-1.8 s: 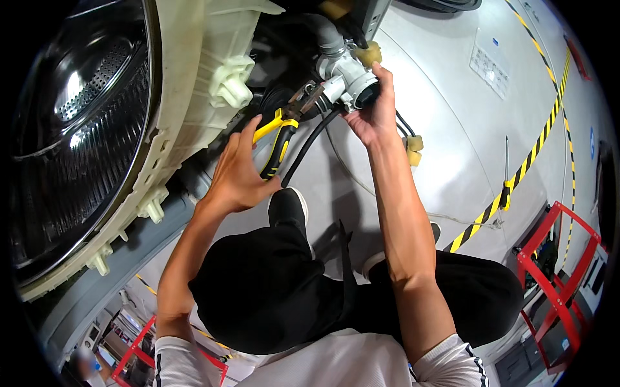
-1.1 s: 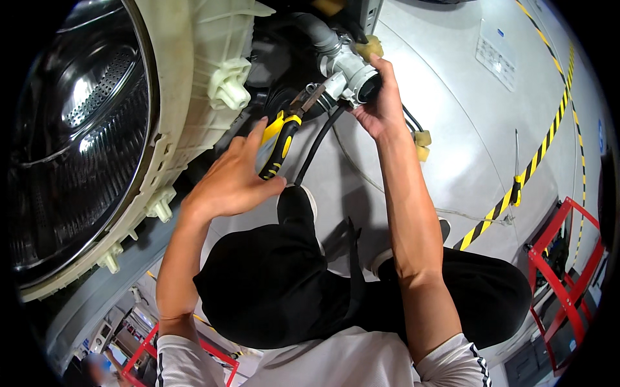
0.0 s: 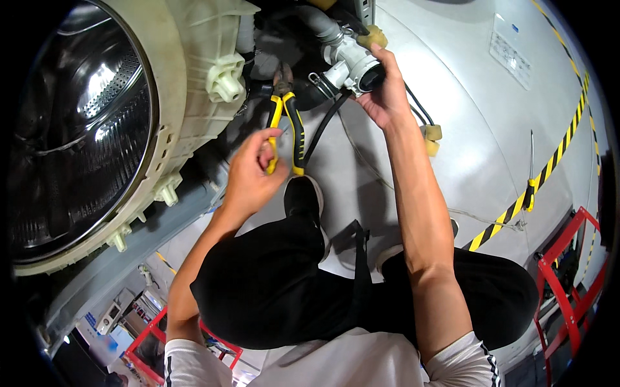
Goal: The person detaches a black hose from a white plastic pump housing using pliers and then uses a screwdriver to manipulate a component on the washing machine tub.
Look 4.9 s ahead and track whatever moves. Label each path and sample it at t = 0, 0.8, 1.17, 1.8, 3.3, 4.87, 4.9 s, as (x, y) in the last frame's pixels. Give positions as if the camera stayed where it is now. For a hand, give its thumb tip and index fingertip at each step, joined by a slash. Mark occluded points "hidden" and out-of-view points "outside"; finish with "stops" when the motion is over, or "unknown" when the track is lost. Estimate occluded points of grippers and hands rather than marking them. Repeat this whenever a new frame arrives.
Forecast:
yellow and black pliers: (283, 100) (325, 125) (330, 125) (336, 169) stops
white plastic pump housing: (355, 66) (361, 65) (363, 63) (365, 61) (364, 65) (368, 64) (369, 64)
left hand: (282, 163)/(279, 135) (332, 150)/(310, 125) (334, 153)/(321, 148) (336, 192)/(325, 187) (337, 102)/(321, 78) (320, 199)/(311, 171) (326, 204)/(317, 173)
right hand: (373, 45)/(354, 48) (381, 45)/(360, 47) (385, 44)/(361, 44) (388, 41)/(360, 44) (393, 46)/(355, 50) (387, 45)/(368, 51) (389, 46)/(370, 51)

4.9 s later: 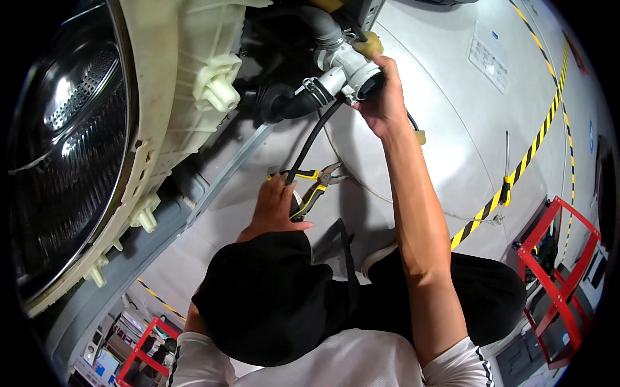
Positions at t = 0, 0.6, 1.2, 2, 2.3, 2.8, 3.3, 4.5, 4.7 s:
yellow and black pliers: (318, 180) (316, 178) (312, 179) (295, 205) (249, 198) (277, 158) (267, 147) (278, 139) (277, 136)
left hand: (305, 216)/(294, 184) (305, 206)/(291, 170) (287, 193)/(298, 174) (275, 226)/(297, 206) (245, 242)/(259, 233) (266, 213)/(270, 215) (257, 205)/(277, 190) (275, 173)/(274, 151) (259, 168)/(261, 155)
right hand: (375, 53)/(353, 57) (374, 50)/(348, 55) (375, 51)/(352, 56) (373, 51)/(349, 55) (375, 49)/(346, 52) (376, 47)/(347, 55) (373, 50)/(346, 55) (273, 164)/(272, 165) (276, 157)/(271, 171)

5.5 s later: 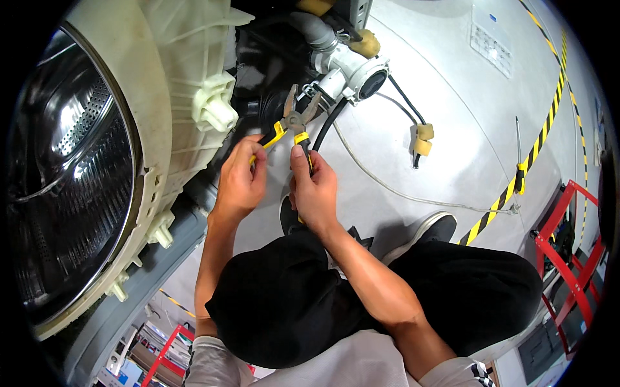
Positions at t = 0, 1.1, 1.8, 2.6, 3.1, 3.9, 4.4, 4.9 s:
left hand: (263, 159)/(260, 153) (290, 222)/(250, 143) (280, 213)/(244, 151) (281, 210)/(250, 157) (288, 209)/(254, 159) (293, 220)/(257, 173) (285, 213)/(253, 181) (286, 209)/(260, 182)
right hand: (296, 150)/(293, 175) (282, 145)/(263, 135) (268, 143)/(261, 131) (273, 147)/(265, 129) (275, 132)/(267, 136) (273, 141)/(269, 142) (275, 131)/(272, 141) (275, 140)/(273, 147)

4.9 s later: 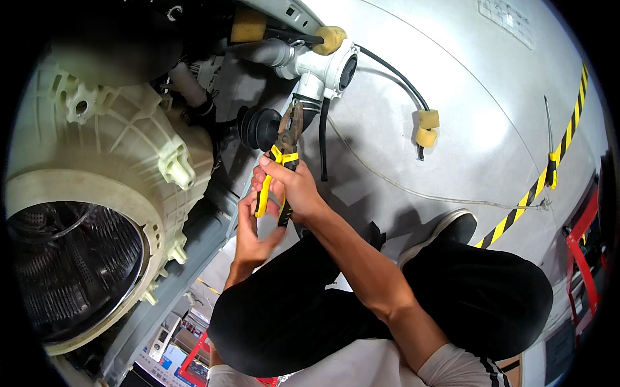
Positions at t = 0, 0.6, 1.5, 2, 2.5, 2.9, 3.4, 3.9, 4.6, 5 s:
left hand: (285, 221)/(261, 195) (263, 146)/(269, 128) (250, 158)/(250, 135) (280, 200)/(267, 175) (294, 197)/(250, 161) (288, 196)/(247, 161) (264, 188)/(252, 163) (283, 199)/(253, 157) (236, 172)/(277, 154) (282, 162)/(290, 144)
right hand: (261, 160)/(263, 165) (267, 164)/(262, 170) (267, 164)/(264, 168) (268, 171)/(259, 164) (285, 175)/(276, 163) (304, 156)/(266, 154) (287, 167)/(268, 163) (276, 171)/(262, 157) (276, 169)/(272, 164) (273, 182)/(269, 165)

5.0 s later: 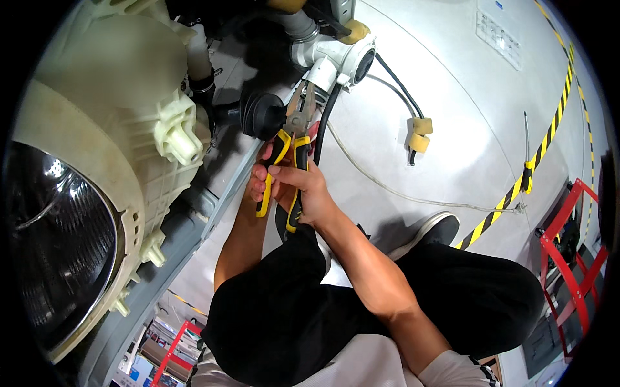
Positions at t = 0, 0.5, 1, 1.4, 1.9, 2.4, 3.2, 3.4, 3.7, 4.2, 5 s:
yellow and black pliers: (294, 136) (299, 141) (280, 143) (270, 158) (268, 154) (271, 152) (272, 148) (259, 145) (269, 148) stops
left hand: (271, 157)/(280, 139) (260, 181)/(264, 168) (327, 106)/(282, 80) (320, 101)/(285, 90) (318, 102)/(286, 94) (321, 100)/(283, 94) (312, 106)/(283, 101) (316, 99)/(300, 102) (319, 101)/(297, 101) (317, 92)/(276, 82) (313, 104)/(292, 101)
right hand: (274, 172)/(270, 153) (279, 172)/(273, 160) (261, 170)/(255, 163) (259, 177)/(253, 165) (256, 178)/(248, 166) (263, 179)/(253, 163) (267, 182)/(254, 167) (255, 178)/(247, 163) (256, 179)/(248, 164) (253, 180)/(243, 164) (250, 178)/(242, 166)

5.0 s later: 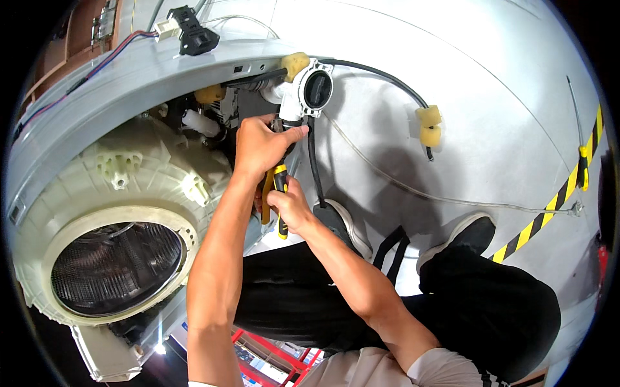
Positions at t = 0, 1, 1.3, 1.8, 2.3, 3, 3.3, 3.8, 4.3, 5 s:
yellow and black pliers: (276, 171) (277, 173) (274, 167) (291, 175) (293, 217) (286, 167) (290, 169) (285, 215) (286, 163) (293, 160)
left hand: (303, 131)/(290, 129) (307, 131)/(284, 128) (302, 127)/(291, 122) (317, 127)/(299, 130) (309, 129)/(300, 122) (314, 127)/(299, 119) (313, 126)/(297, 117) (312, 130)/(298, 126) (265, 127)/(272, 115) (266, 187)/(285, 175)
right hand: (266, 197)/(261, 188) (265, 199)/(256, 187) (262, 193)/(260, 182) (272, 193)/(267, 181) (283, 190)/(270, 182) (279, 195)/(271, 181) (280, 195)/(278, 184) (271, 196)/(263, 186) (280, 200)/(268, 179) (287, 205)/(268, 180)

